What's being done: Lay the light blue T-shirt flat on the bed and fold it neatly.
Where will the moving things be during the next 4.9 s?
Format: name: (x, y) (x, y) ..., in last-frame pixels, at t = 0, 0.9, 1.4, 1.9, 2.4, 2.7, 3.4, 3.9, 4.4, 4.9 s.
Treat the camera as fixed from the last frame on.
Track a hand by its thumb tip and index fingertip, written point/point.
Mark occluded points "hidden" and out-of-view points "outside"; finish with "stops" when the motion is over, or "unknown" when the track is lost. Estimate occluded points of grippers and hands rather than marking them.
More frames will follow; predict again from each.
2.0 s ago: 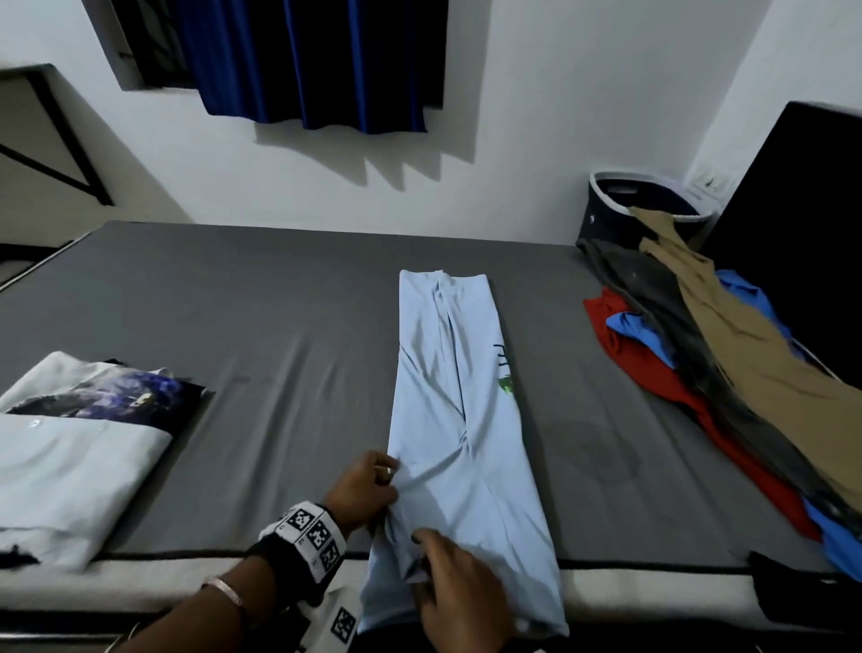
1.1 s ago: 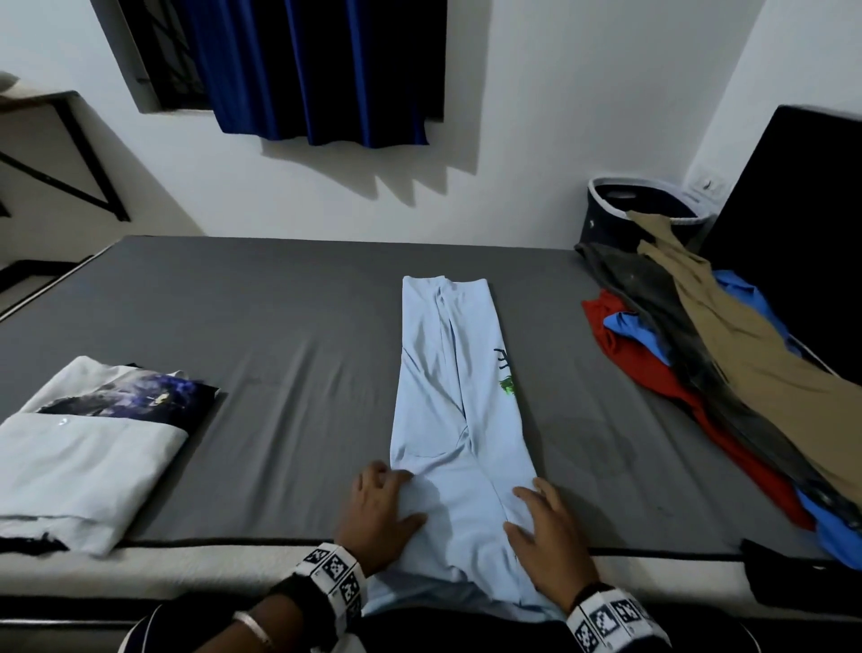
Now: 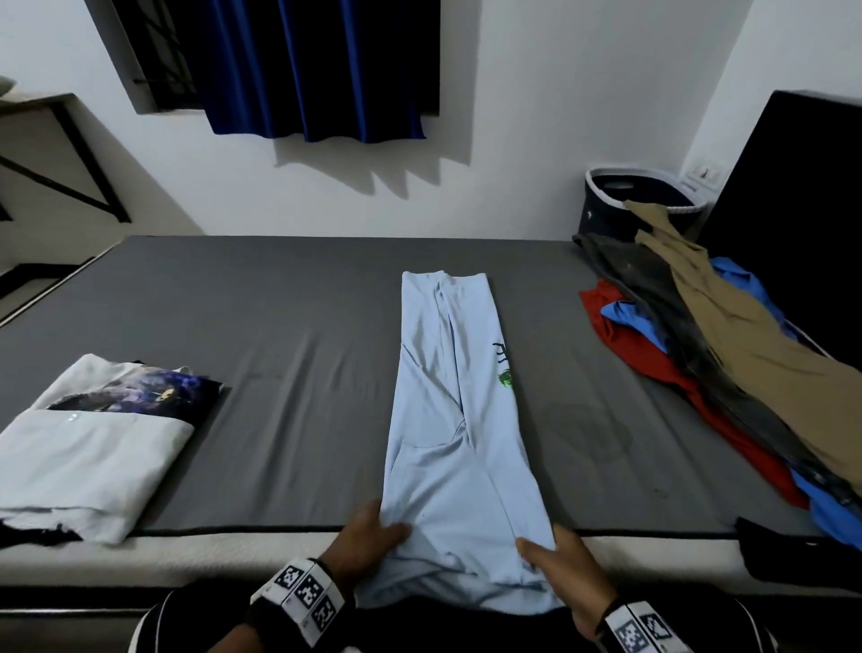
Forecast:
light blue printed T-shirt: (458, 442) (457, 458) (457, 456) (457, 458) (463, 415) (455, 407) (456, 404) (454, 401) (455, 416) (456, 415)
left hand: (418, 527)/(403, 514) (378, 584)/(417, 546) (362, 558)/(409, 539) (373, 573)/(420, 567) (418, 432)/(430, 419) (418, 396)/(415, 417) (410, 391)/(417, 397) (406, 421)/(394, 422) (413, 470)/(402, 463) (398, 473)/(392, 466)
right hand: (520, 539)/(518, 531) (575, 580)/(528, 545) (545, 574)/(528, 541) (550, 574)/(529, 562) (535, 432)/(521, 424) (505, 406)/(502, 415) (512, 398)/(503, 397) (508, 435)/(518, 432) (528, 471)/(532, 452) (527, 480)/(531, 462)

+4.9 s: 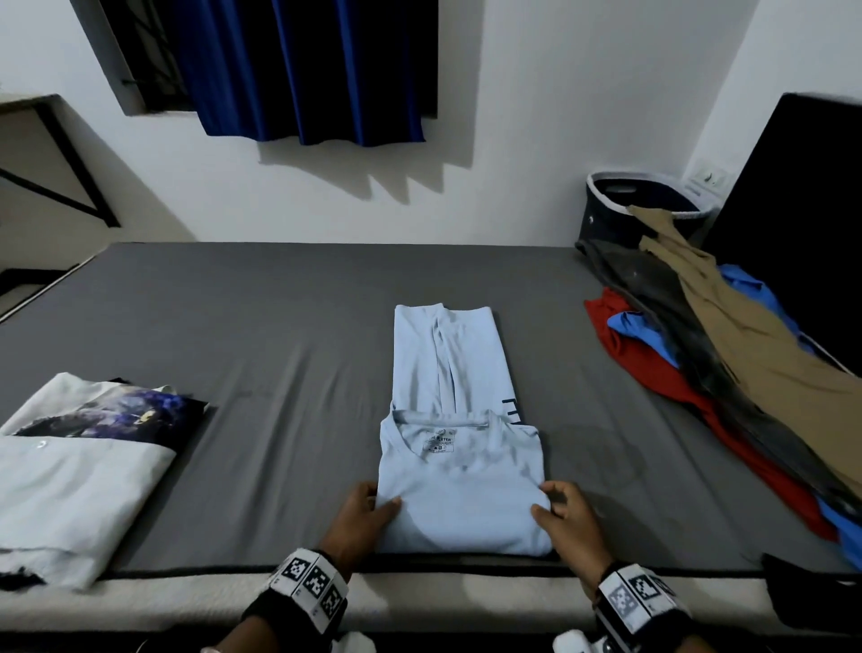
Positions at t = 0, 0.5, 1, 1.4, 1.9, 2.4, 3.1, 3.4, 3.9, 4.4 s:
light blue printed T-shirt: (458, 439) (459, 440) (457, 439) (456, 437) (458, 445) (460, 457) (460, 465) (463, 470) (453, 440) (456, 446)
left hand: (396, 504)/(389, 496) (405, 509)/(388, 515) (405, 456)/(389, 487) (407, 462)/(392, 480) (409, 535)/(382, 505) (409, 567)/(406, 533) (401, 567)/(414, 546) (393, 475)/(406, 473) (409, 391)/(410, 399) (412, 416)/(400, 404)
right hand: (534, 510)/(539, 491) (526, 514)/(546, 504) (520, 479)/(536, 497) (518, 481)/(530, 485) (518, 528)/(545, 506) (522, 549)/(536, 533) (559, 575)/(519, 533) (555, 503)/(542, 498) (493, 384)/(505, 401) (505, 425)/(504, 427)

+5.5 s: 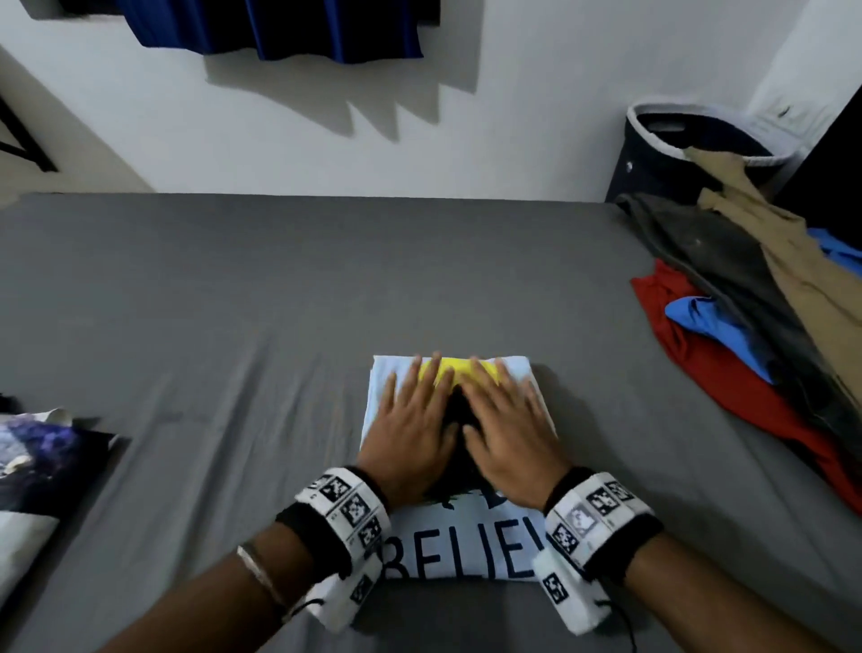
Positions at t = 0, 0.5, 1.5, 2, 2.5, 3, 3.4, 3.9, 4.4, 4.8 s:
light blue printed T-shirt: (455, 469) (455, 469) (450, 472) (396, 497) (389, 499) (387, 494) (384, 494) (387, 500) (392, 499) (396, 507)
left hand: (455, 422)/(442, 376) (412, 453)/(372, 405) (392, 508)/(380, 506) (305, 468)/(291, 470) (312, 504)/(313, 512) (329, 499)/(310, 476) (327, 501)/(316, 487) (324, 503)/(318, 492) (325, 502)/(313, 487) (312, 491)/(299, 467)
right hand: (469, 426)/(461, 377) (516, 451)/(532, 404) (515, 477)/(528, 500) (413, 565)/(414, 578) (473, 420)/(488, 418) (437, 410)/(460, 395) (417, 418)/(437, 410) (424, 415)/(431, 422) (442, 415)/(458, 395) (460, 417)/(467, 398)

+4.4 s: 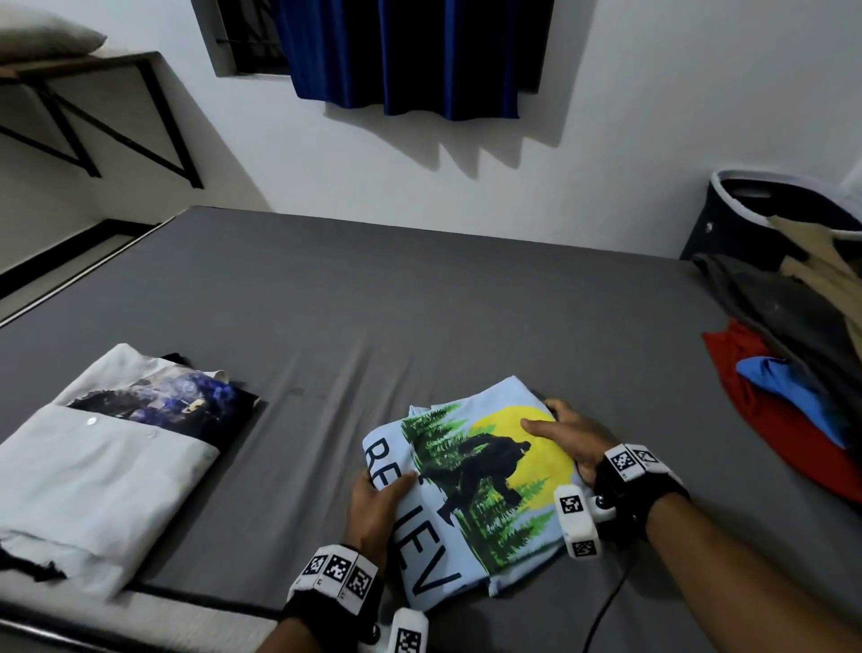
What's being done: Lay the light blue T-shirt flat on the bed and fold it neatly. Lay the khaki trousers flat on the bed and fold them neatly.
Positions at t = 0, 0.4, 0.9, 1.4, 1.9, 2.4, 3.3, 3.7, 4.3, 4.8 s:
light blue printed T-shirt: (471, 485) (476, 489) (387, 461) (155, 463) (51, 438) (82, 458) (77, 465) stops
left hand: (417, 477)/(404, 465) (409, 464)/(398, 445) (301, 451)/(299, 424) (46, 478)/(40, 456) outside (65, 507)/(0, 526) (111, 464)/(80, 454) (98, 463)/(65, 439) (326, 469)/(331, 450) (695, 529)/(707, 519)
right hand: (518, 423)/(531, 411) (535, 427)/(542, 413) (451, 385)/(454, 368) (237, 364)/(235, 344) (114, 337)/(116, 319) (139, 391)/(181, 366) (83, 445)/(71, 414) (83, 445)/(101, 405) (385, 459)/(389, 427) outside

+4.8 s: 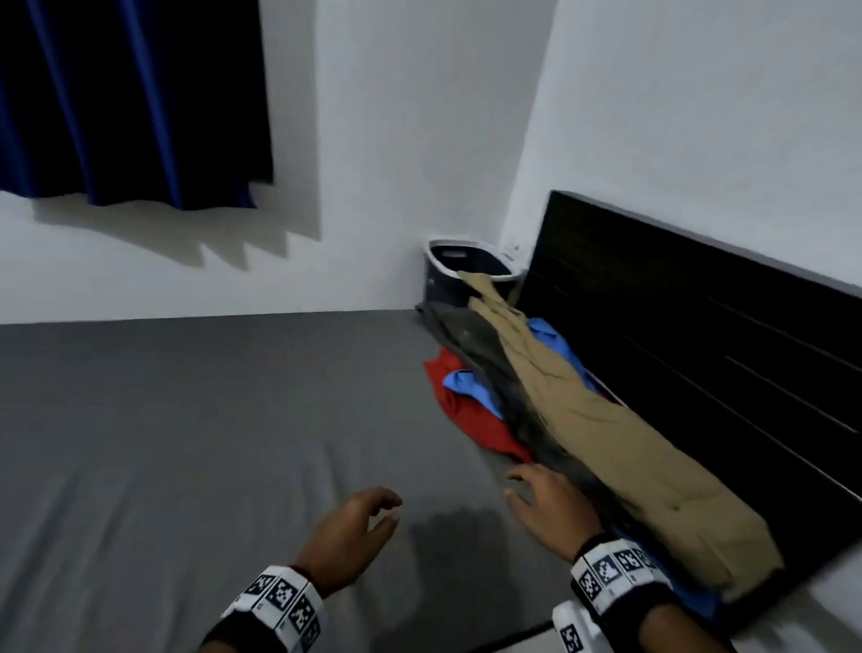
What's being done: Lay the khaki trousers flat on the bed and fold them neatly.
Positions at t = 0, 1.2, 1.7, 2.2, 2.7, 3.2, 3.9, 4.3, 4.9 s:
khaki trousers: (613, 444) (622, 445) (492, 400) (414, 386) (381, 325) (329, 231) (292, 493) (308, 221) (254, 38)
left hand: (401, 515)/(407, 504) (561, 490)/(551, 460) (349, 402)/(369, 386) (254, 399)/(229, 345) (70, 144)/(92, 185) outside outside outside unknown
right hand: (508, 494)/(509, 478) (546, 453)/(533, 433) (531, 490)/(521, 468) (512, 458)/(503, 423) (522, 272)/(522, 255) (617, 18)/outside (490, 387)/(499, 376) (503, 27)/(472, 16) outside

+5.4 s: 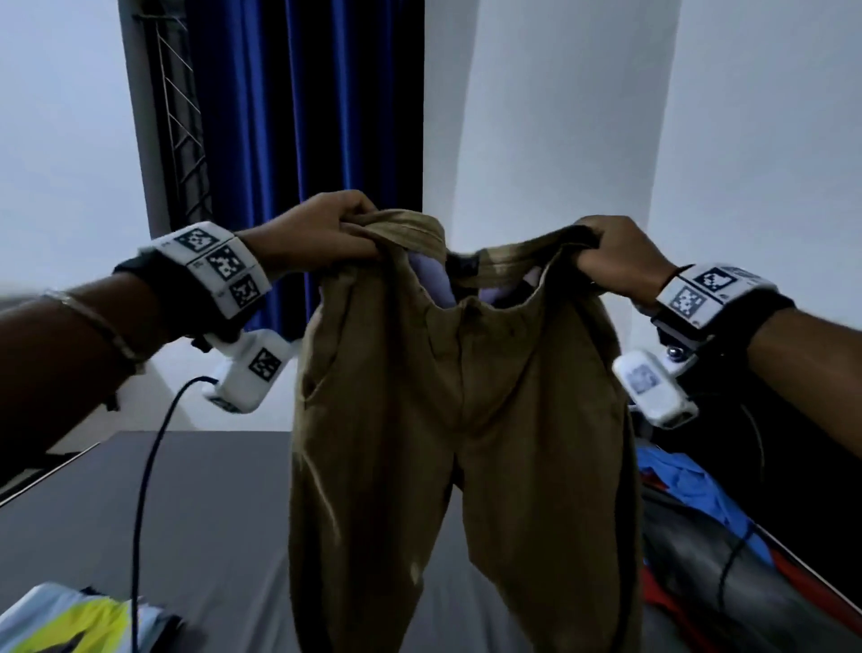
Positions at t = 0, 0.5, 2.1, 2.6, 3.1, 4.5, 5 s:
khaki trousers: (461, 431) (447, 394) hidden hidden hidden (440, 608) (412, 609)
left hand: (390, 250)/(384, 236) (319, 206)/(312, 202) unknown
right hand: (570, 257)/(563, 258) (616, 227)/(613, 223) unknown

